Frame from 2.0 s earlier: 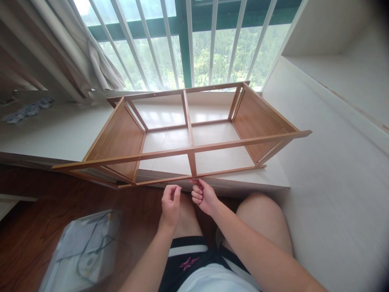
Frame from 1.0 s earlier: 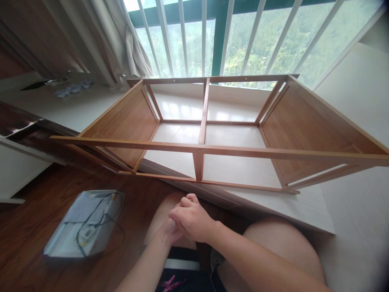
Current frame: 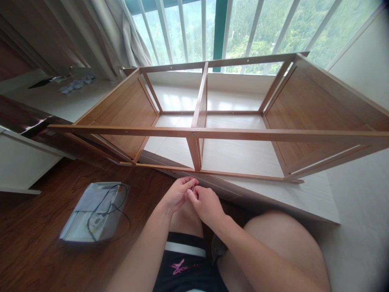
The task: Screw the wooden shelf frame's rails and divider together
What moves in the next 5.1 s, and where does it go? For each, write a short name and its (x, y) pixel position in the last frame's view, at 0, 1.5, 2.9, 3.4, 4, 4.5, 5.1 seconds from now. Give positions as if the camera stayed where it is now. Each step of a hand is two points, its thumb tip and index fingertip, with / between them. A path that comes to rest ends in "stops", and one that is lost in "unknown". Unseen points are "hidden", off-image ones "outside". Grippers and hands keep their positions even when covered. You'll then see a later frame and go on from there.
small metal screwdriver: (193, 190) (199, 184) stops
left hand: (196, 181)/(197, 184) (200, 179)/(201, 182) stops
right hand: (191, 192)/(196, 201) (195, 188)/(201, 197) (199, 189)/(204, 195) (195, 186)/(195, 194) (197, 187)/(202, 195) (195, 183)/(196, 194) (195, 188)/(199, 194)

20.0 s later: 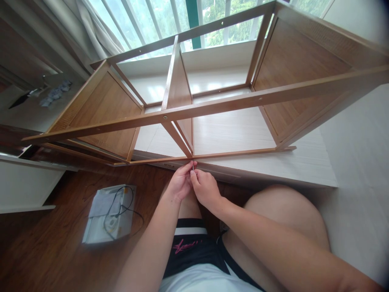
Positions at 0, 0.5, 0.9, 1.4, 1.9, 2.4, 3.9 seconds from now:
left hand: (192, 163)/(194, 164) (193, 164)/(198, 165) (192, 165)/(197, 168) (192, 166)/(197, 167) (192, 165)/(197, 167) (192, 164)/(197, 168) (179, 160)/(181, 159)

